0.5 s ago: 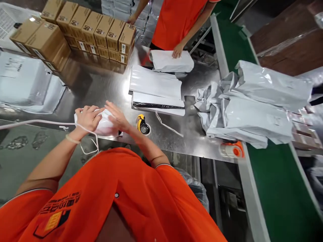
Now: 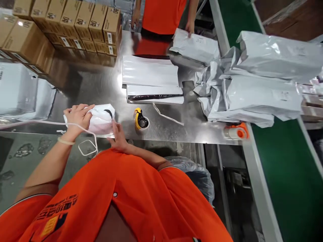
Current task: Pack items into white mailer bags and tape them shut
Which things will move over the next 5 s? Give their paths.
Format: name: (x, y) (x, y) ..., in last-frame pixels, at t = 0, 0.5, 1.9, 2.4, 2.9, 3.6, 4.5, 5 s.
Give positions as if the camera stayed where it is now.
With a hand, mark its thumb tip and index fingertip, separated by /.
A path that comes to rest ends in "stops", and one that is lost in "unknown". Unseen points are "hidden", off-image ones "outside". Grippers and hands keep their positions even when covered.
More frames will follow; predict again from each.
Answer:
white mailer package: (97, 120) (97, 119) (96, 123) (96, 123) (97, 125) (96, 124) (99, 124) (106, 124)
left hand: (90, 111)/(93, 107) (90, 111)/(93, 106) (92, 128)/(89, 109) (89, 122)/(92, 123) (92, 121)/(96, 112) (91, 122)/(96, 108) (93, 119)/(89, 114) (99, 120)/(98, 127)
right hand: (105, 139)/(106, 124) (99, 146)/(103, 140) (104, 118)/(106, 120) (99, 126)/(92, 114) (99, 120)/(97, 121) (101, 117)/(102, 119) (100, 122)/(101, 116) (104, 126)/(102, 120)

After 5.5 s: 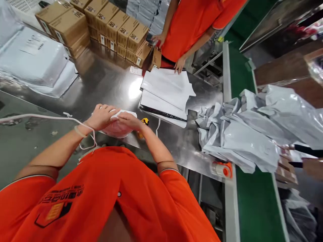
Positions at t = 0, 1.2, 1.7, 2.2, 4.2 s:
white mailer package: (120, 124) (114, 128) (114, 129) (113, 126) (101, 118)
yellow tape dispenser: (143, 126) (129, 119) (130, 121) (130, 121) (97, 110)
left hand: (115, 118)/(120, 113) (119, 116)/(119, 115) (120, 104)/(116, 116) (84, 99)/(83, 105) (87, 120)/(90, 93)

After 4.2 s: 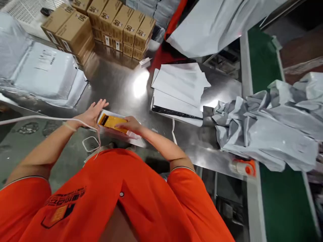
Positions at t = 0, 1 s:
yellow tape dispenser: (113, 122) (151, 136)
left hand: (102, 131)/(102, 102) (136, 134)/(140, 119)
right hand: (112, 125)/(117, 128) (153, 136)/(157, 138)

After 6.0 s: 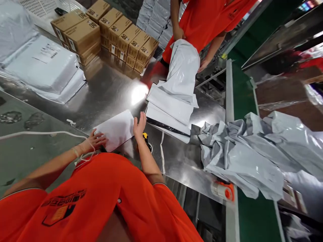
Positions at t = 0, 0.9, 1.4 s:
white mailer package: (115, 130) (120, 130) (83, 75)
left hand: (103, 143)/(107, 141) (110, 133)/(102, 132) (72, 90)/(36, 69)
right hand: (134, 116)/(139, 111) (132, 121)/(135, 122) (115, 101)/(121, 92)

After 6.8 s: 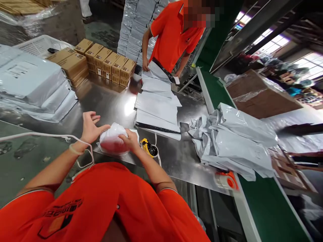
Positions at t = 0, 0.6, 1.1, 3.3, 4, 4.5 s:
yellow tape dispenser: (149, 148) (149, 148) (149, 148) (135, 137) (130, 132) (150, 157)
white mailer package: hidden (116, 140) (119, 139) (118, 140) (119, 140) (125, 139)
left hand: (113, 126)/(107, 117) (118, 131)/(115, 138) (120, 131)/(121, 127) (99, 116)/(97, 119) (112, 140)/(120, 121) (112, 140)/(122, 127)

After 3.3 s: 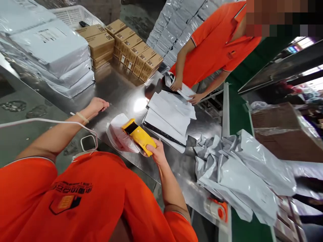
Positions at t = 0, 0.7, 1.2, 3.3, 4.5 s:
yellow tape dispenser: (141, 137) (137, 131) (149, 160) (141, 126) hidden
white mailer package: (123, 134) (123, 135) (129, 135) (119, 118) (81, 110)
left hand: (110, 103)/(108, 106) (115, 132)/(129, 115) (115, 132)/(129, 122) (112, 117)/(118, 99) (64, 108)/(57, 89)
right hand: (144, 144)/(144, 145) (138, 135)/(140, 137) (148, 167)/(150, 169) (144, 128)/(145, 131) unknown

